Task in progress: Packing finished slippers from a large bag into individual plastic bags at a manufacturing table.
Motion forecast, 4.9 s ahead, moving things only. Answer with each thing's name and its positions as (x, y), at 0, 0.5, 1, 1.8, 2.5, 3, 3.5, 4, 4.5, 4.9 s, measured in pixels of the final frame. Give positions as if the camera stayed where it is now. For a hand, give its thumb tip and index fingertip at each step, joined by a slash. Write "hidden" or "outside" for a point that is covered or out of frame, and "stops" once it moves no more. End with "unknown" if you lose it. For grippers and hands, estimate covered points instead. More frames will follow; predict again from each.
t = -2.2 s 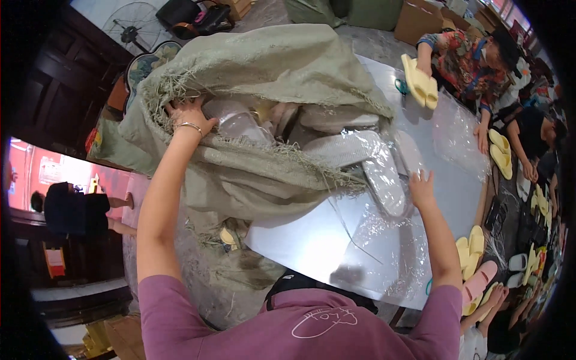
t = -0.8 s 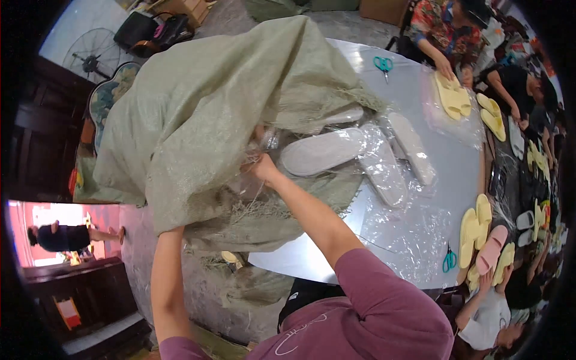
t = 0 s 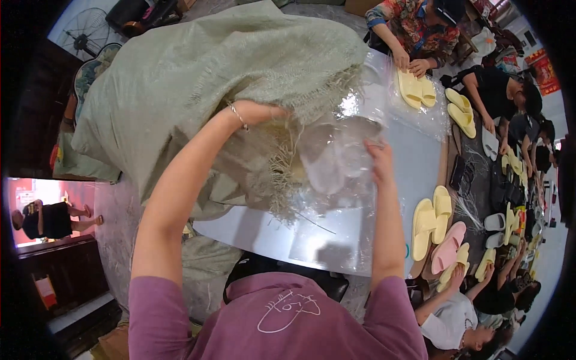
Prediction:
large green woven sack: (216, 99) (225, 92) (195, 94) (171, 101) (191, 91) (206, 88) (185, 109) (172, 100) (160, 95) (157, 103)
bagged pair of grey slippers: (337, 153) (415, 156) (374, 110) stops
bagged pair of yellow slippers: (286, 153) (358, 153) stops
bunch of bagged grey and pink slippers: hidden hidden hidden (178, 103) (157, 113) (325, 134) (391, 186) (406, 173) stops
left hand: (277, 101)/(273, 98) (159, 84)/(153, 69) (139, 117)/(145, 100) (121, 126)/(113, 105) (115, 136)/(107, 117) (132, 117)/(124, 100) (124, 99)/(135, 86) (153, 126)/(158, 114) (107, 129)/(105, 120) (111, 130)/(109, 121)
right hand: (365, 143)/(373, 133) (429, 175)/(430, 181) (237, 112)/(227, 100) (215, 122)/(207, 120) (161, 92)/(156, 92) (405, 128)/(388, 101) (403, 150)/(399, 138) (256, 122)/(254, 114) (168, 126)/(143, 108) (180, 135)/(162, 110)

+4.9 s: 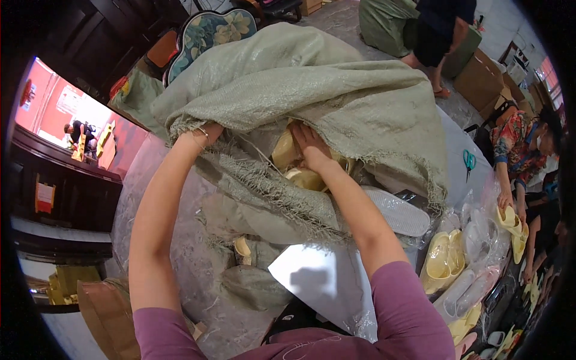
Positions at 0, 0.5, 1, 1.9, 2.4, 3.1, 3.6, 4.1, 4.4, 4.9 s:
large green woven sack: (301, 121) (289, 125) (315, 133) (315, 139) (337, 131) (322, 158) (307, 134) (305, 124) (301, 134) (317, 140)
bunch of bagged yellow slippers: (301, 162) (309, 155) (310, 164) (457, 243) (474, 259) stops
bunch of bagged yellow slippers: hidden hidden hidden (320, 158) (320, 158) (320, 158) (320, 158) (299, 147) (314, 166) (320, 168)
left hand: (226, 117)/(225, 102) (214, 126)/(206, 116) (213, 125)/(211, 111) (205, 103)/(199, 98) (255, 97)/(258, 104) (238, 79)/(245, 80) (239, 113)/(236, 92) (212, 99)/(206, 80) (207, 107)/(203, 89) (223, 108)/(220, 90)
right hand: (300, 165)/(295, 128) (325, 181)/(315, 171) (308, 126)/(297, 109) (496, 208)/(496, 203) (514, 284)/(516, 280) (514, 252)/(520, 250) (325, 181)/(325, 163) (288, 139)/(288, 103) (307, 171)/(306, 155) (306, 173)/(304, 170)

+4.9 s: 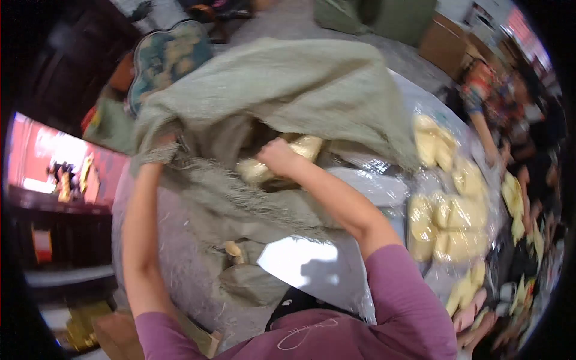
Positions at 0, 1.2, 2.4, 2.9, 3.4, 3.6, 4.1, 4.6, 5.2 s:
large green woven sack: (275, 130) (289, 130) (289, 147) (294, 143) (271, 148) (274, 147) (266, 163) (264, 153) (271, 143)
bunch of bagged yellow slippers: (281, 157) (422, 224) (401, 231) stops
bagged pair of light grey slippers: (371, 184) (371, 184) (366, 166) (462, 167) (459, 195) (469, 192) stops
pair of light grey ribbed slippers: hidden hidden hidden hidden hidden hidden (248, 223) (252, 208) (257, 192)
left hand: (180, 120)/(175, 103) (184, 105)/(185, 93) (207, 169)/(198, 153) (244, 175)/(253, 151) (233, 222)/(237, 204) (225, 240)/(228, 233) (194, 206)/(188, 203) (189, 194)/(181, 191) (168, 162)/(159, 145)
right hand: (270, 165)/(268, 162) (476, 206)/(489, 221) (387, 175)/(372, 159) (511, 178)/(507, 168) (493, 207)/(506, 207) (386, 187)/(385, 174) (273, 227)/(253, 212) (268, 206)/(263, 201) (309, 185)/(296, 177)

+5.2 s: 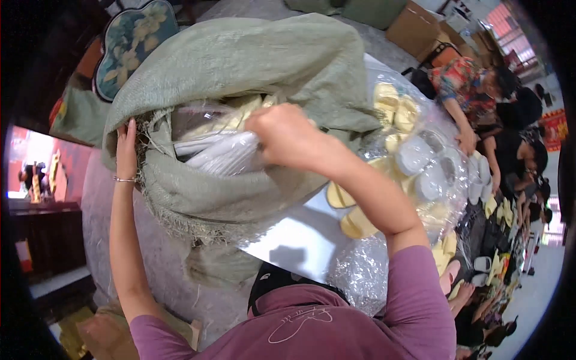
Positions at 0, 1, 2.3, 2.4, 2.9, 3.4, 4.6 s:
bunch of bagged grey and yellow slippers: (220, 121) (374, 102) (373, 130) stops
pair of light grey ribbed slippers: (223, 153) (362, 143) (318, 265) (320, 264) (327, 247) (327, 247) (314, 236)
clear plastic bag: (223, 153) (362, 143) (323, 266) (322, 264) (328, 248) (328, 248) (314, 236)
left hand: (139, 131)/(130, 116) (291, 181)/(302, 183) (286, 282)/(286, 245) (291, 270)/(294, 236) (338, 235)/(339, 223) (303, 354)/(308, 347) (281, 230)/(281, 225)
right hand: (274, 141)/(261, 134) (409, 164)/(417, 141) (339, 282)/(346, 266) (338, 279)/(345, 264) (356, 278)/(359, 273) (352, 289)/(358, 283) (357, 273)/(350, 271)

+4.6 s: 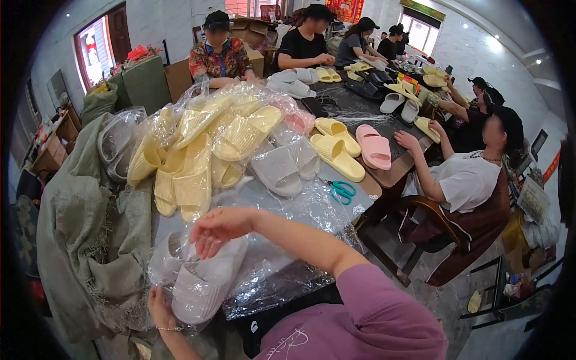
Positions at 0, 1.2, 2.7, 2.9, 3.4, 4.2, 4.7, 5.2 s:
pair of light grey ribbed slippers: (193, 270) (362, 197) (291, 226) (295, 224) (287, 239) (327, 201) (350, 190) (320, 188)
clear plastic bag: (193, 270) (335, 196) (237, 255) (245, 255) (226, 267) (265, 245) (265, 242) (238, 268)
left hand: (157, 289)/(158, 286) (214, 241)/(220, 240) (208, 262)/(186, 252) (221, 257)/(200, 253) (193, 270)/(192, 267) (232, 242)/(233, 240) (226, 244)/(237, 244) (178, 273)/(180, 267)
right hand: (196, 235)/(195, 243) (375, 198)/(370, 186) (301, 226)/(299, 219) (306, 222)/(302, 213) (299, 240)/(295, 229) (333, 193)/(322, 188) (332, 196)/(325, 183) (300, 200)/(295, 186)

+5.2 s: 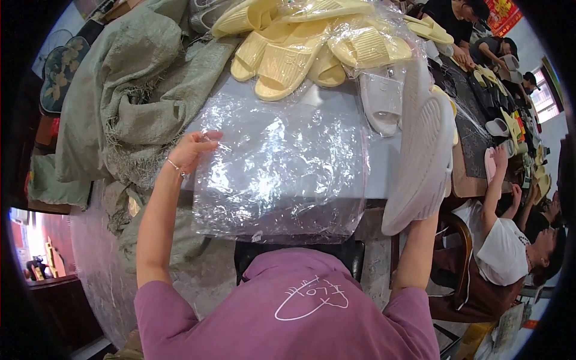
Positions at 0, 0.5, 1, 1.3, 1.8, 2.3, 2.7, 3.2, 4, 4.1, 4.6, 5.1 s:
pair of light grey ribbed slippers: (421, 148) (291, 169) (308, 149) (305, 133) (304, 149) stops
clear plastic bag: (281, 169) (279, 169) (287, 154) (282, 146) (287, 155) stops
tiny sticker: hidden (351, 171) (362, 146) (357, 129) (351, 145) (351, 145) (351, 145) (351, 145) (358, 147) (390, 157) (423, 190) hidden
left hand: (216, 141)/(221, 137) (220, 138)/(221, 139) (230, 112)/(230, 118) (229, 101)/(217, 88) (237, 150)/(226, 125) (313, 145)/(315, 119) (313, 143)/(315, 118) (306, 141)/(310, 118) (307, 144)/(311, 120) (304, 142)/(309, 118) (309, 140)/(313, 114) (227, 143)/(223, 120)
right hand: (402, 145)/(403, 127) (300, 174)/(299, 163) (319, 144)/(318, 135) (316, 127)/(314, 119) (374, 149)/(378, 143) (351, 147)/(352, 144) (352, 146)/(354, 143) (358, 155)/(361, 153) (360, 154)/(363, 152) (389, 161)/(394, 159) (426, 187)/(432, 189) (304, 152)/(300, 138)

